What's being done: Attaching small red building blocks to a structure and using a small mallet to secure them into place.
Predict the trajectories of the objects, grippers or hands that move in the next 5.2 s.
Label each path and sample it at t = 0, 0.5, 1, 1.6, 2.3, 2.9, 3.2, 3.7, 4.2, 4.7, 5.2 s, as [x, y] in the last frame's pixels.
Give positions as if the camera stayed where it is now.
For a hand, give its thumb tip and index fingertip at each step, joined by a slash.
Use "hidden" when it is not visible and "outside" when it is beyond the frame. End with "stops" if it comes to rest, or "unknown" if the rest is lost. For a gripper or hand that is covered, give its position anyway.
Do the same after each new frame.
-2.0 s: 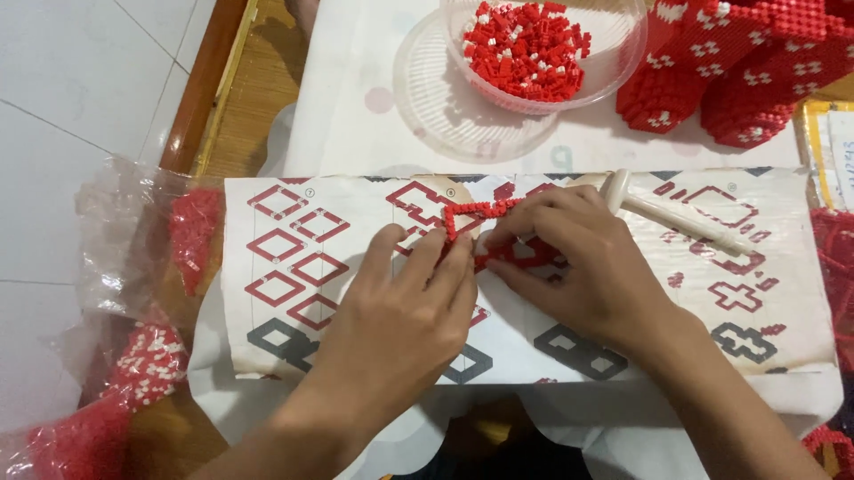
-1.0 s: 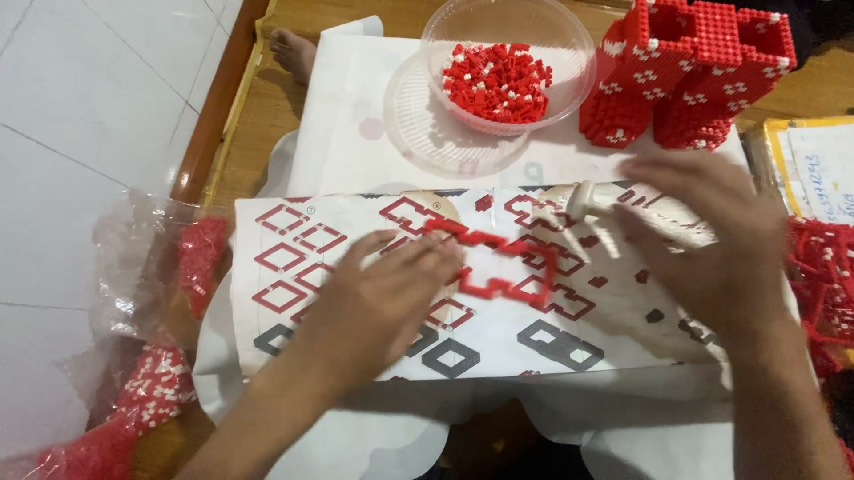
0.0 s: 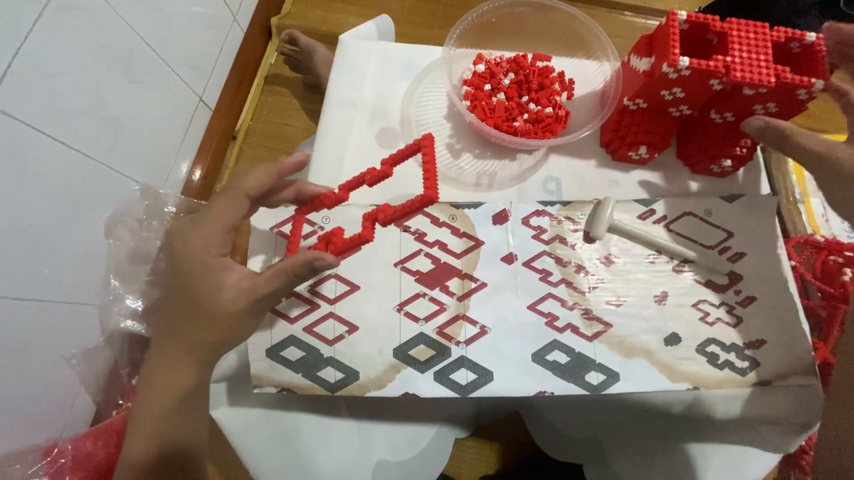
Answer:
red block rectangular frame: [363, 203] [363, 206] [332, 153] [484, 204] [485, 218] [483, 220] [483, 222] [484, 222] hidden hidden hidden
red and white two-legged block structure: [711, 91] [716, 85] [637, 140] [487, 246] [486, 243] [484, 244] [482, 244] [483, 246] [491, 239] [525, 235] [510, 235]
small white mallet: [640, 235] [640, 235] [640, 235] [640, 235] [640, 235] [640, 235] [632, 231] [621, 227] [613, 223] [622, 164] [484, 235]
left hand: [333, 260]/[300, 157] [332, 263]/[302, 167] [301, 252]/[235, 128] [463, 263]/[431, 140] [468, 276]/[440, 159] [432, 273]/[426, 181] [430, 272]/[426, 185] [431, 266]/[426, 186] [443, 264]/[432, 180] [474, 260]/[466, 169] [460, 263]/[464, 163]
right hand: [746, 126]/[816, 31] [733, 111]/[737, 65] unknown

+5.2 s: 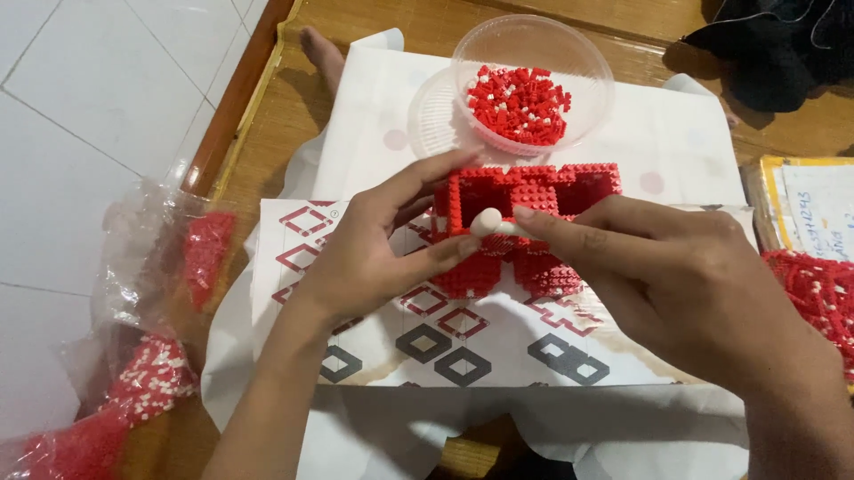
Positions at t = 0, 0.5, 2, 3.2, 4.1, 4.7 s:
red and white two-legged block structure: [524, 220] [524, 218] [535, 223] [536, 224] [536, 225] [565, 223]
small white mallet: [496, 224] [487, 220] [530, 210] [580, 186] [576, 229] [616, 240]
left hand: [476, 246]/[479, 158] [455, 217]/[473, 167] [479, 228]/[505, 171] [500, 229]/[505, 176] [484, 229]/[506, 177] [538, 248]/[553, 228]
right hand: [578, 247]/[523, 220] [584, 222]/[528, 209] [628, 236]/[570, 210] [655, 211]/[578, 196] [680, 236]/[603, 222] [687, 253]/[650, 235]

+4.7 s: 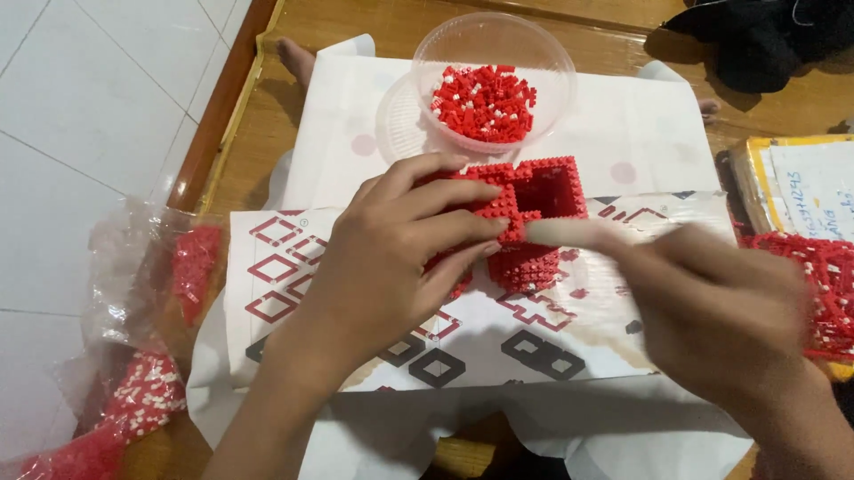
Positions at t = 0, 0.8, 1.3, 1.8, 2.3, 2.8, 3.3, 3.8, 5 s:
red and white two-legged block structure: [514, 220] [511, 218] [515, 219] [516, 216] [519, 213] [532, 212] [549, 241] [557, 237] [568, 238]
small white mallet: [571, 233] [560, 219] [567, 191] [615, 172] [662, 186] [636, 207] [711, 194] [651, 308] [633, 281]
left hand: [490, 246]/[503, 226] [494, 247]/[503, 217] [508, 247]/[493, 220] [509, 245]/[491, 226] [504, 243]/[532, 208] [531, 254]/[538, 209] [492, 227]/[583, 208] [570, 293]/[598, 226] [574, 290]/[602, 232]
right hand: [641, 243]/[600, 227] [663, 228]/[591, 215] [665, 213]/[568, 191] [683, 208]/[597, 187] [712, 224]/[658, 217] [697, 231]/[672, 206] [763, 238]/[745, 198] [709, 303]/[699, 289] [755, 271]/[665, 282]

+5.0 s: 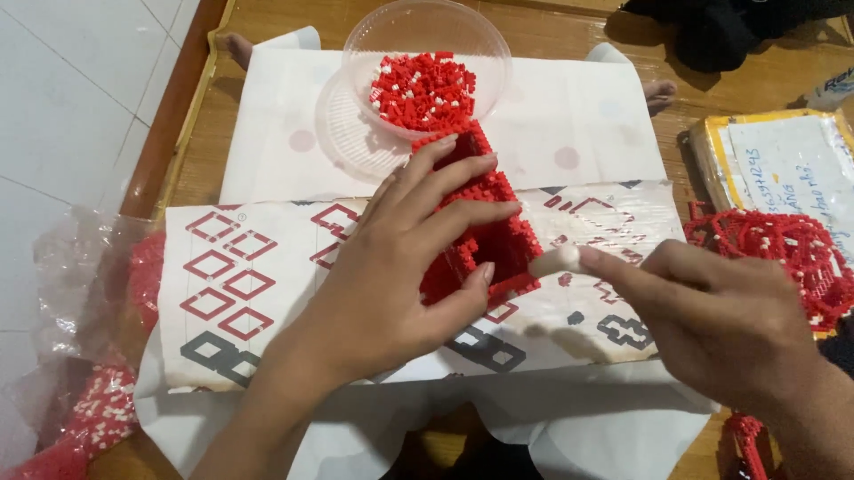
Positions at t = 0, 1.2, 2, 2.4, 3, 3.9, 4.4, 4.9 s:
red and white two-legged block structure: [478, 220] [480, 218] [478, 216] [445, 205] [484, 245] [480, 203] [468, 205] [469, 203]
small white mallet: [558, 261] [595, 193] [673, 145] [660, 155] [592, 167] [625, 170] [503, 184] [543, 165]
left hand: [485, 273]/[512, 213] [489, 275]/[494, 189] [515, 284]/[491, 216] [442, 284]/[435, 260] [407, 288]/[375, 213] [437, 247]/[415, 178] [437, 252]/[417, 157] [436, 249]/[417, 155]
right hand: [672, 245]/[585, 260] [692, 205]/[580, 198] [688, 208]/[658, 178] [637, 212]/[625, 208] [557, 271]/[558, 175] [638, 206]/[615, 194] [595, 194]/[511, 198] [613, 185]/[515, 184]

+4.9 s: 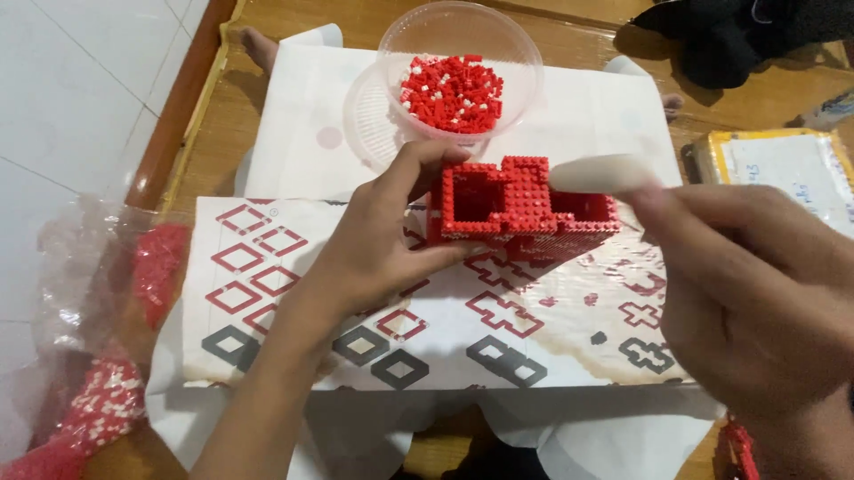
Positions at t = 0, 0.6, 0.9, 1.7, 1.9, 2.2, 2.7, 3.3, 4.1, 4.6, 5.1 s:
red and white two-legged block structure: [520, 209] [524, 217] [507, 222] [501, 223] [502, 223] [504, 221] [505, 223] [510, 218] [526, 219] stops
small white mallet: [603, 176] [681, 157] [616, 218] [599, 244] [528, 237] [511, 238] [548, 225] [557, 222] [556, 217] [564, 216] [589, 216]
left hand: [485, 254]/[469, 160] [535, 269]/[487, 165] [512, 281]/[466, 199] [492, 289]/[448, 211] [494, 284]/[448, 213] [488, 288]/[446, 213] [491, 286]/[456, 204] [474, 263]/[460, 183] [513, 242]/[531, 208] [512, 243]/[527, 209] [519, 243]/[526, 208]
right hand: [672, 199]/[575, 193] [700, 209]/[685, 170] [639, 258]/[611, 232] [672, 262]/[593, 222] [625, 321]/[595, 294] [575, 280]/[521, 222] [605, 272]/[561, 221] [621, 267]/[566, 216] [628, 241]/[580, 211] [643, 245]/[591, 204] [673, 240]/[599, 206]

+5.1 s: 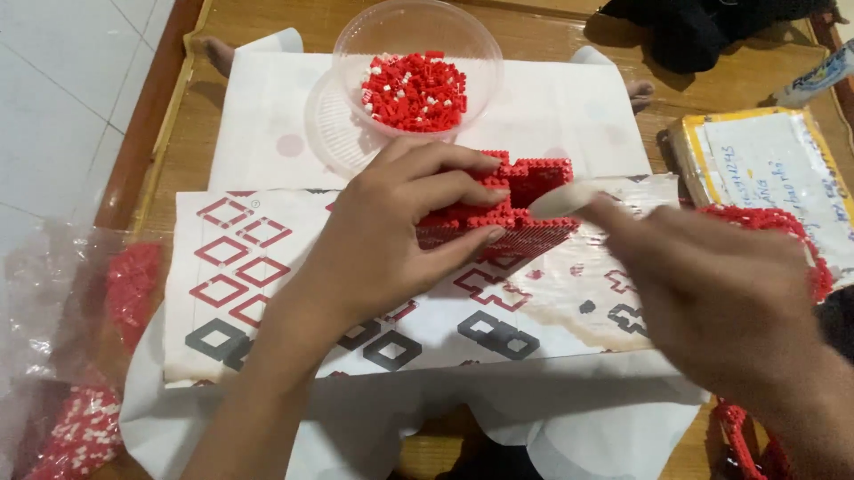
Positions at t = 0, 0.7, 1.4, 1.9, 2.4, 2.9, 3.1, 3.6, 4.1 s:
red and white two-legged block structure: [503, 207] [504, 205] [516, 204] [614, 241] [601, 196] [591, 189] [585, 192] [517, 176] [456, 199]
small white mallet: [563, 201] [624, 194] [669, 177] [749, 173] [687, 210] [686, 220] [637, 231] [672, 166] [558, 172]
left hand: [495, 233]/[499, 197] [491, 236]/[494, 204] [520, 255]/[504, 199] [553, 222]/[621, 220] [532, 200]/[622, 178] [591, 264]/[551, 166] [586, 265]/[546, 165] [459, 236]/[460, 147] [428, 242]/[415, 122]
right hand: [649, 220]/[573, 191] [687, 233]/[663, 205] [708, 225]/[691, 196] [778, 225]/[773, 185] [724, 251]/[721, 215] [705, 242]/[648, 235] [686, 259]/[675, 239] [690, 204]/[692, 190] [571, 189]/[572, 175]

